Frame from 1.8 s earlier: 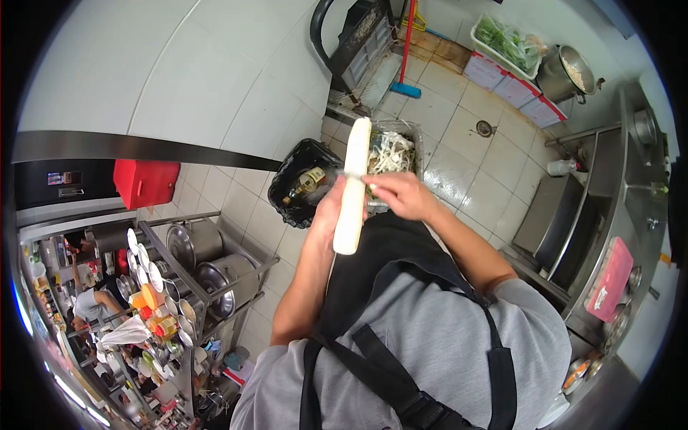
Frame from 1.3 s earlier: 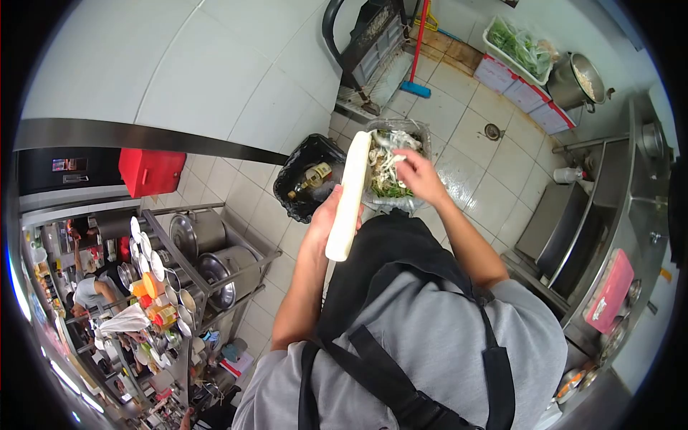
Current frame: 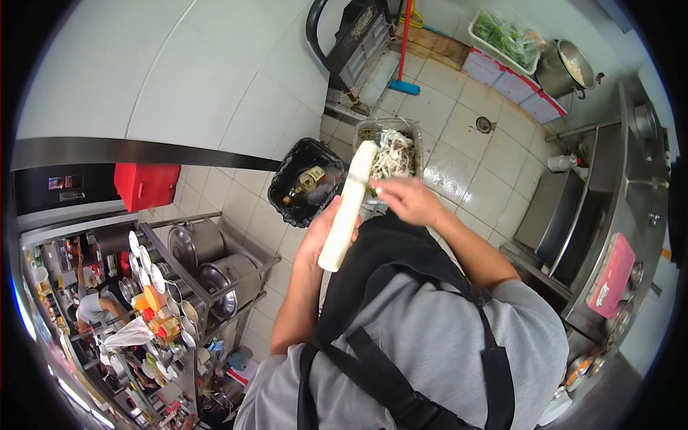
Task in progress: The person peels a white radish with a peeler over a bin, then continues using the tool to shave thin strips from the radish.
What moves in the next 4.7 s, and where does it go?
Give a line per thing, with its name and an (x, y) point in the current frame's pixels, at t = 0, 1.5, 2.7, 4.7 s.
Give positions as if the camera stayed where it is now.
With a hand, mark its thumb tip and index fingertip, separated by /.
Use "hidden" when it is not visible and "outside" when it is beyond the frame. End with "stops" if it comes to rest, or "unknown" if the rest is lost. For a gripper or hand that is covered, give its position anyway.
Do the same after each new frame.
long white radish: (350, 205) (355, 202) (344, 205) (323, 173)
white-handled metal peeler: (370, 188) (392, 168) (402, 159) (411, 185)
left hand: (336, 197)/(357, 208) (345, 193)/(360, 198) (331, 197)/(350, 206) (331, 179)/(337, 170)
right hand: (383, 196)/(373, 184) (387, 160)/(388, 145) (402, 154)/(397, 150) (409, 187)/(410, 187)

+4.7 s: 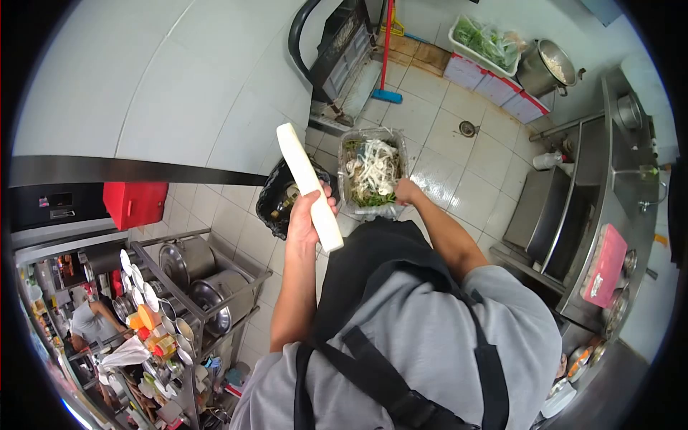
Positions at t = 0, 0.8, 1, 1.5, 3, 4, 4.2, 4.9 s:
long white radish: (310, 187) (317, 175) (302, 177) (337, 180) (334, 188) (318, 195) (322, 186) (334, 206)
white-handled metal peeler: (398, 193) (378, 205) (388, 189) (370, 174) (342, 206) (337, 217) (342, 241) (367, 145)
left hand: (319, 193)/(323, 183) (338, 188)/(328, 174) (325, 185)/(315, 173) (321, 168)/(351, 178) (312, 178)/(341, 184) (300, 186)/(325, 190) (303, 177)/(329, 181) (316, 198)/(342, 205)
right hand: (395, 195)/(397, 196) (365, 197)/(361, 195) (381, 176)/(378, 177) (353, 182)/(364, 171) (363, 213)/(350, 204) (358, 229)/(343, 215) (362, 248)/(345, 239) (370, 149)/(372, 148)

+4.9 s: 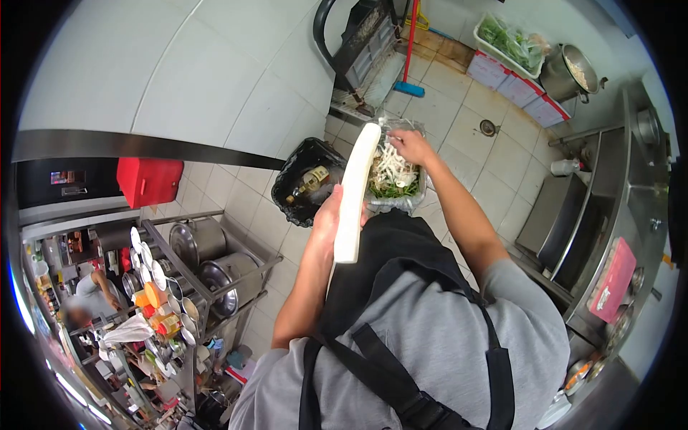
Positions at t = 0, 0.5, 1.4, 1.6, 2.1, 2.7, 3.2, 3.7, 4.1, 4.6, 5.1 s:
long white radish: (353, 192) (344, 182) (341, 179) (345, 172) (349, 170) (358, 191) (355, 171) (359, 168) (370, 178) (345, 179) (354, 167)
white-handled metal peeler: (389, 134) (365, 185) (389, 176) (364, 223) (367, 225) (401, 136) (373, 221) (377, 218) (389, 152) (398, 159) (368, 212)
left hand: (335, 184)/(361, 193) (325, 172)/(353, 182) (323, 167)/(351, 172) (328, 161)/(355, 165) (331, 160)/(358, 164) (342, 183)/(368, 189) (339, 160)/(363, 168) (343, 156)/(368, 165) (356, 164)/(380, 172) (331, 170)/(359, 176) (341, 157)/(365, 165)
right hand: (392, 139)/(393, 138) (380, 196)/(367, 179) (395, 190)/(386, 177) (384, 234)/(368, 219) (387, 238)/(369, 224) (403, 142)/(400, 135) (392, 235)/(378, 221) (394, 231)/(381, 218) (401, 166)/(394, 154) (396, 161)/(392, 157) (385, 227)/(372, 212)

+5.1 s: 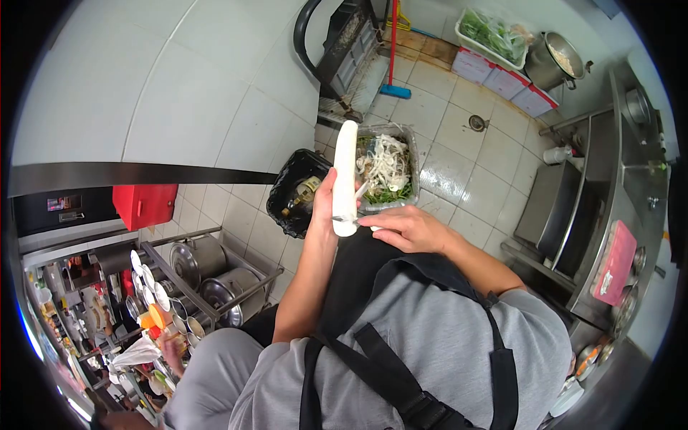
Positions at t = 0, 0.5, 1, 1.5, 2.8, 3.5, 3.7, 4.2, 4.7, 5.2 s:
long white radish: (344, 178) (340, 182) (348, 202) (333, 186) (353, 194) (348, 191) (339, 191) (349, 207) (348, 204) (346, 214)
white-handled metal peeler: (360, 224) (359, 231) (372, 142) (363, 189) (397, 154) (393, 155) (393, 161) (376, 161) (358, 207) (367, 194)
left hand: (331, 169)/(354, 175) (324, 175)/(351, 177) (333, 193)/(361, 198) (327, 180)/(342, 184) (343, 188)/(364, 193) (336, 188)/(357, 190) (327, 188)/(346, 187) (337, 199)/(359, 205) (336, 199)/(358, 205) (334, 205)/(356, 213)
right hand: (378, 237)/(364, 224) (376, 241)/(360, 230) (376, 147)/(369, 138) (373, 198)/(364, 190) (392, 153)/(389, 150) (386, 157)/(396, 150) (390, 168)/(393, 154) (382, 169)/(376, 160) (370, 222)/(359, 214) (381, 203)/(370, 192)

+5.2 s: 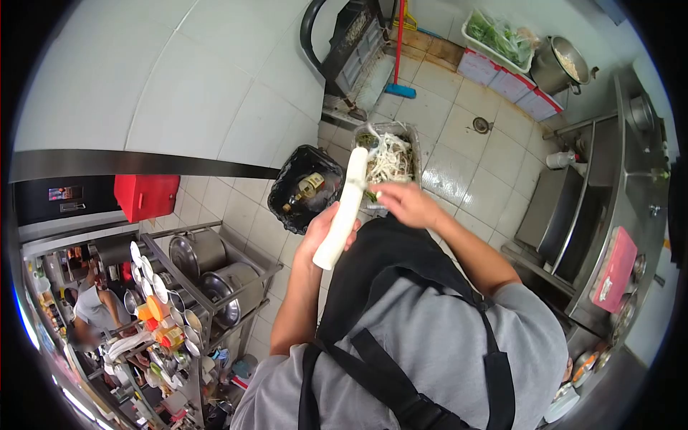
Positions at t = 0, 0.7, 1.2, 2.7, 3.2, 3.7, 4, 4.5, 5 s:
long white radish: (347, 210) (351, 212) (347, 212) (353, 187) (346, 212) (351, 219) (345, 215) (340, 220) (327, 197)
white-handled metal peeler: (369, 190) (365, 211) (397, 175) (361, 212) (387, 142) (385, 147) (365, 206) (393, 149) (410, 180)
left hand: (336, 201)/(357, 209) (341, 201)/(359, 214) (333, 205)/(357, 213) (337, 179)/(364, 188) (334, 203)/(354, 213) (339, 212)/(355, 222) (333, 209)/(352, 216) (326, 213)/(349, 221) (316, 195)/(339, 197)
right hand: (382, 199)/(372, 188) (376, 219)/(364, 208) (398, 170)/(393, 173) (383, 225)/(365, 212) (390, 150)/(386, 142) (385, 156)/(383, 149) (380, 216)/(371, 206) (390, 152)/(385, 154) (395, 180)/(396, 182)

